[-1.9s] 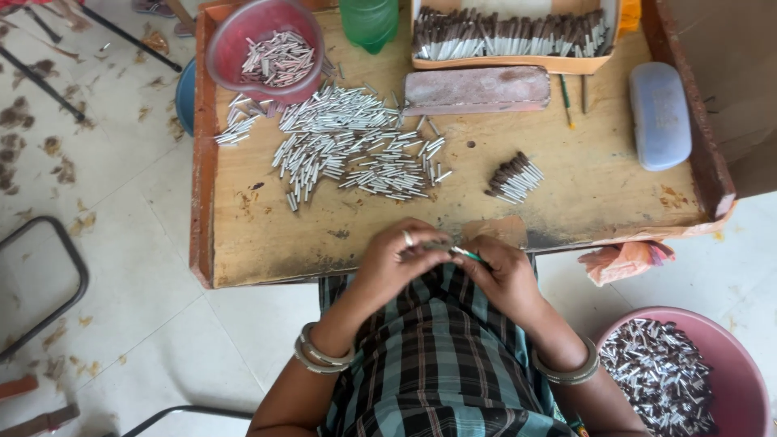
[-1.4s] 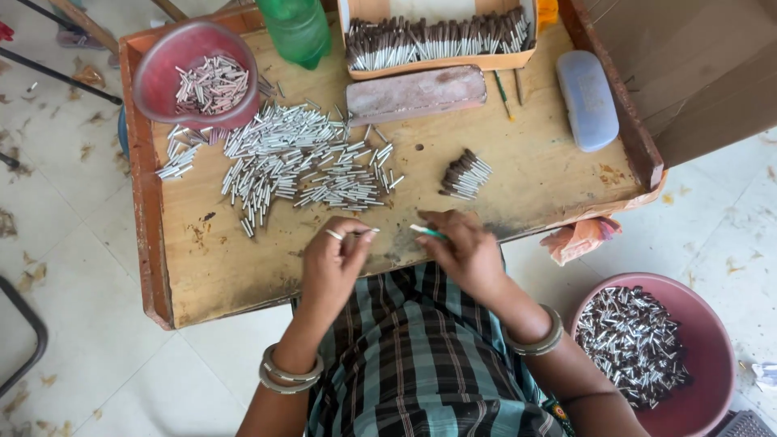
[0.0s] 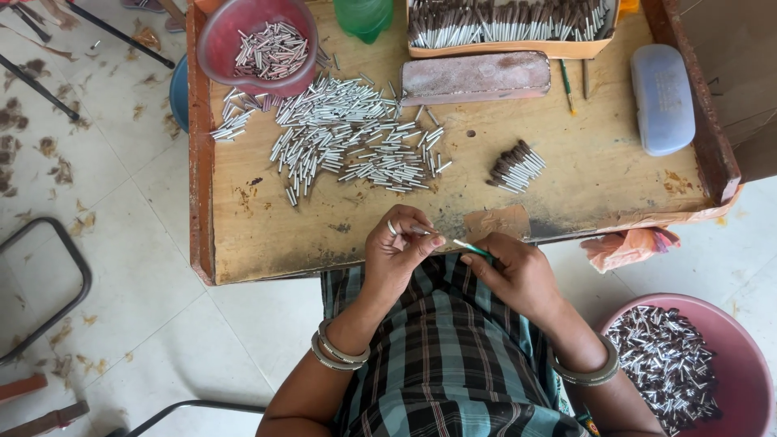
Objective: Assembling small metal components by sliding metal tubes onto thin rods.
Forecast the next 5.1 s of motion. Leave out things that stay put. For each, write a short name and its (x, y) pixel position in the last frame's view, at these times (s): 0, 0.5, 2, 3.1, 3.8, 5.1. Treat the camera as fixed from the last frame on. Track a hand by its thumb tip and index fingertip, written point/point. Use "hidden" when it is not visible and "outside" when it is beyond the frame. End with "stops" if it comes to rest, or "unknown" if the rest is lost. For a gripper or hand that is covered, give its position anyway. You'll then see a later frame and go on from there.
thin green-handled rod tool: (474, 249) (476, 248) (462, 240) (459, 243) (479, 248) (450, 220)
small metal tube with brown bristles: (426, 233) (454, 240) hidden hidden hidden hidden
left hand: (441, 240)/(430, 236) (461, 250)/(460, 241) (433, 227)/(431, 221) (429, 228)/(426, 221) (438, 237)/(433, 233) (430, 213)/(427, 202)
right hand: (468, 261)/(476, 251) (462, 255)/(467, 247) (472, 251)/(475, 242) (471, 255)/(471, 245) (472, 264)/(476, 250) (447, 227)/(443, 209)

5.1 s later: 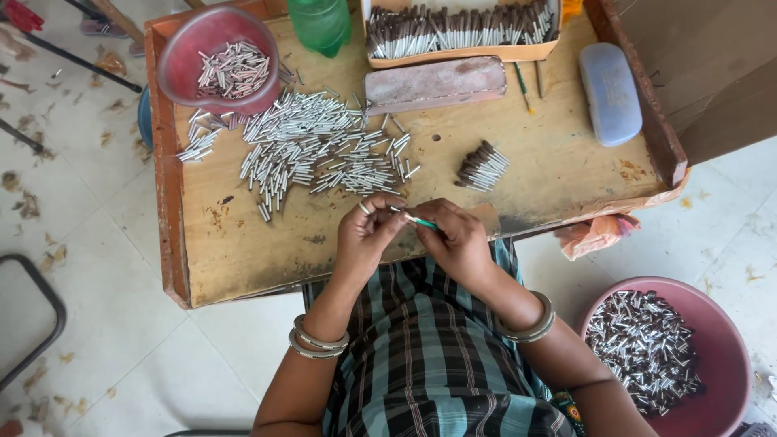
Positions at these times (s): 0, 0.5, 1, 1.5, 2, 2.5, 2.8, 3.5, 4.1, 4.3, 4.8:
thin green-handled rod tool: (421, 222) (430, 238) (432, 247) (448, 269) (473, 166) (441, 250) (428, 245) (435, 246) (441, 250) (444, 252) (389, 176)
small metal tube with brown bristles: (398, 211) (402, 226) (404, 235) (424, 245) hidden hidden hidden hidden hidden hidden hidden
small metal tube with brown bristles: hidden hidden hidden hidden hidden (405, 225) (405, 228) (404, 235) (438, 251) hidden hidden
left hand: (402, 217)/(399, 207) (399, 225)/(399, 219) (413, 238)/(406, 234) (416, 236)/(419, 233) (377, 219)/(369, 215) (413, 235)/(408, 225) (398, 234)/(390, 230) (411, 239)/(409, 236) (434, 259)/(443, 254) (422, 245)/(433, 239) (360, 364)/(324, 339)
right hand: (419, 229)/(413, 212) (438, 249)/(439, 238) (437, 258)/(440, 250) (436, 279)/(439, 264) (478, 177)/(486, 170) (429, 244)/(423, 232) (431, 254)/(434, 238) (443, 257)/(444, 244) (446, 267)/(448, 268) (433, 264)/(435, 255) (393, 184)/(399, 168)

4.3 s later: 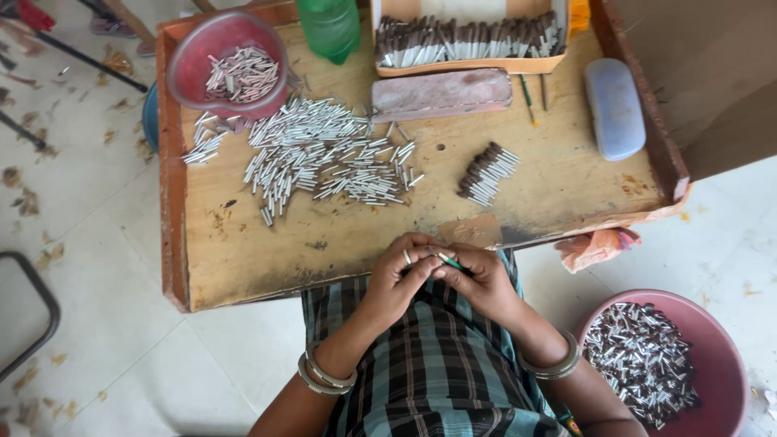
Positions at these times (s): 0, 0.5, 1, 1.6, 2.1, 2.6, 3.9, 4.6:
thin green-handled rod tool: (450, 261) (396, 183) (363, 188) (434, 247) (438, 256) (436, 258) (442, 260) (446, 261)
left hand: (428, 253)/(440, 248) (368, 375)/(334, 351) unknown
right hand: (439, 273)/(441, 263) (400, 191)/(406, 176) (374, 193)/(385, 189) (424, 253)/(427, 243) (446, 266)/(450, 256) (447, 269)/(450, 260) (439, 258)/(438, 242) (451, 271)/(455, 262)

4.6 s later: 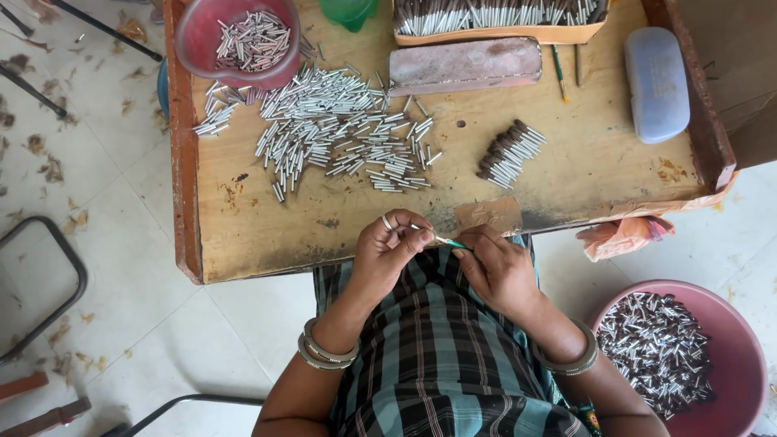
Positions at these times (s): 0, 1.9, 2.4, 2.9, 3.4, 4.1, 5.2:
thin green-handled rod tool: (453, 243) hidden (454, 235) (445, 231) (445, 235) (470, 244) (445, 231)
small metal tube with brown bristles: hidden hidden (414, 225) (411, 215) (418, 223) (449, 237) hidden
left hand: (425, 235)/(425, 227) (405, 193)/(397, 191) (418, 231)/(417, 222) (417, 221)/(416, 215) (425, 227)/(423, 222) (447, 239)/(446, 230) (413, 218)/(406, 214)
right hand: (458, 253)/(462, 244) (426, 379)/(427, 369) (435, 240)/(430, 225) (454, 243)/(457, 231) (454, 246)/(455, 234) (459, 254)/(461, 243) (451, 241)/(455, 227)

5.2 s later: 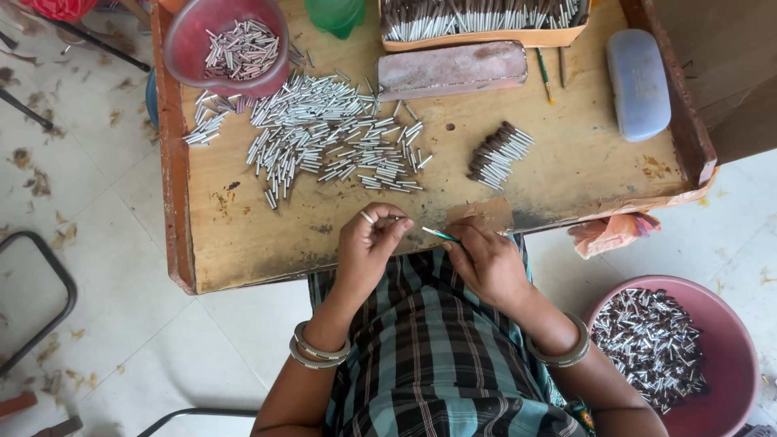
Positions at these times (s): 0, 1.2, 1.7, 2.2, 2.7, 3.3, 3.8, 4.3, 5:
thin green-handled rod tool: (441, 234) (465, 220) (440, 204) (444, 234) (444, 244) (464, 233) (444, 222) (449, 234) (449, 244)
small metal tube with brown bristles: hidden hidden (389, 197) (403, 215) (416, 234) (440, 229) hidden hidden hidden
small metal tube with brown bristles: hidden hidden hidden hidden hidden hidden (412, 216) (414, 222) (418, 231)
left hand: (409, 222)/(402, 218) (404, 214)/(404, 205) (399, 205)/(395, 198) (414, 220)/(408, 216) (425, 234)/(419, 229) (432, 227)/(429, 216) (413, 219)/(408, 216) (420, 228)/(415, 223) (433, 236)/(427, 231)
right hand: (447, 244)/(451, 231) (459, 224)/(467, 220) (444, 216)/(452, 208) (452, 244)/(456, 231) (451, 255)/(455, 247) (458, 240)/(465, 234) (443, 227)/(443, 214) (447, 247)/(452, 231) (456, 255)/(458, 246)

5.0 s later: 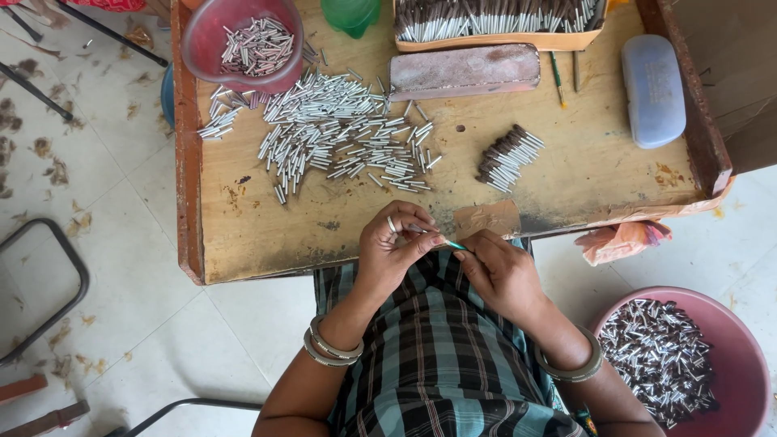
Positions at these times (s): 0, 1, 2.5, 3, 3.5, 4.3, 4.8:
thin green-handled rod tool: (454, 244) (496, 182) (476, 257) (490, 194) (447, 220) (452, 233) (474, 267)
small metal tube with brown bristles: hidden hidden hidden hidden (421, 211) (423, 220) (448, 247)
left hand: (439, 235)/(432, 231) (383, 199)/(376, 196) (449, 248)/(446, 245) (404, 199)/(400, 193) (424, 213)/(420, 205) (433, 228)/(432, 221) (443, 244)/(448, 245)
right hand: (461, 255)/(463, 246) (493, 193)/(498, 178) (459, 263)/(468, 255) (487, 206)/(492, 198) (453, 223)/(450, 207) (459, 245)/(463, 233) (459, 269)/(463, 264)

